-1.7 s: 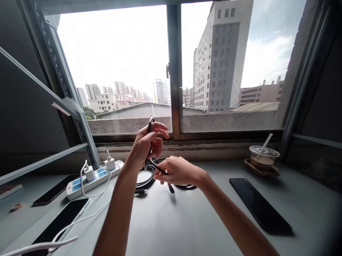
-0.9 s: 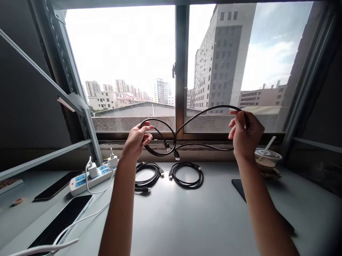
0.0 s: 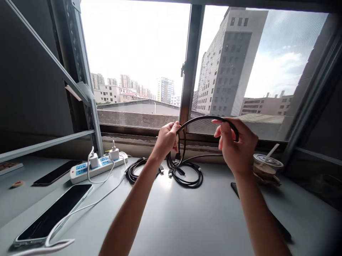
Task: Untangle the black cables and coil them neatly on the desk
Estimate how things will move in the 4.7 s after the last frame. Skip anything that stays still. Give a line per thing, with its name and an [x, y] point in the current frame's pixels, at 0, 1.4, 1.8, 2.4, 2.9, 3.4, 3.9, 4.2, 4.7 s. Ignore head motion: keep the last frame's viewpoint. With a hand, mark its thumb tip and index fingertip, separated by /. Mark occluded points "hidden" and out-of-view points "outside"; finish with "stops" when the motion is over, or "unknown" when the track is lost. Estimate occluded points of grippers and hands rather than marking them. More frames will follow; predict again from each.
black HDMI cable: [195, 139] [207, 152] [202, 154] [185, 155] [201, 154] [208, 170] [208, 145] [213, 158] [215, 152]
left hand: [177, 123]/[182, 129] [164, 122]/[168, 123] [151, 115]/[149, 124] [157, 108]/[155, 132] [186, 117]/[189, 125] [211, 134]/[196, 119] [230, 169]/[227, 173] [195, 125]/[193, 137] [147, 111]/[151, 121]

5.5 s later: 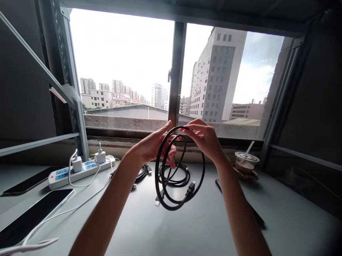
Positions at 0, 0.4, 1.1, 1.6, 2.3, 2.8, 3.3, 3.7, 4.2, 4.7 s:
black HDMI cable: [179, 168] [170, 156] [187, 134] [170, 130] [183, 128] [179, 130] [188, 123] [179, 134] [183, 141] [183, 141]
left hand: [176, 122]/[181, 149] [173, 135]/[173, 138] [169, 122]/[166, 120] unknown
right hand: [184, 131]/[180, 131] [186, 132]/[182, 119] [205, 115]/[197, 121] [186, 128]/[185, 128] [197, 116]/[189, 118] [191, 122]/[183, 125] [212, 117]/[202, 121] [191, 122]/[198, 108] [195, 122]/[191, 114] [190, 122]/[187, 117]

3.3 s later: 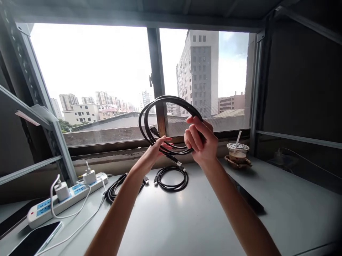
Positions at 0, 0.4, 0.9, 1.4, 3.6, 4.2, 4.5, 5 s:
black HDMI cable: [170, 128] [166, 139] [169, 146] [171, 146] [174, 154] [169, 156] [168, 145] [168, 143]
right hand: [192, 118]/[184, 124] [177, 125]/[181, 110] [179, 125]/[174, 117] [175, 125]/[172, 121] [172, 125]/[162, 125] [165, 133]/[164, 127] [173, 125]/[174, 121] [178, 125]/[181, 124]

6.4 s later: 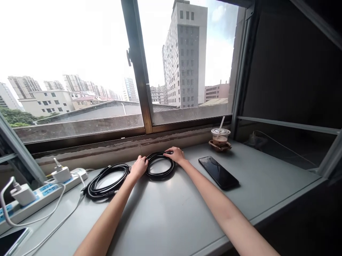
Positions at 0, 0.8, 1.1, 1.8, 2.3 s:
right hand: [164, 154]/[166, 152] [174, 156]/[177, 153] [174, 158]/[176, 156] stops

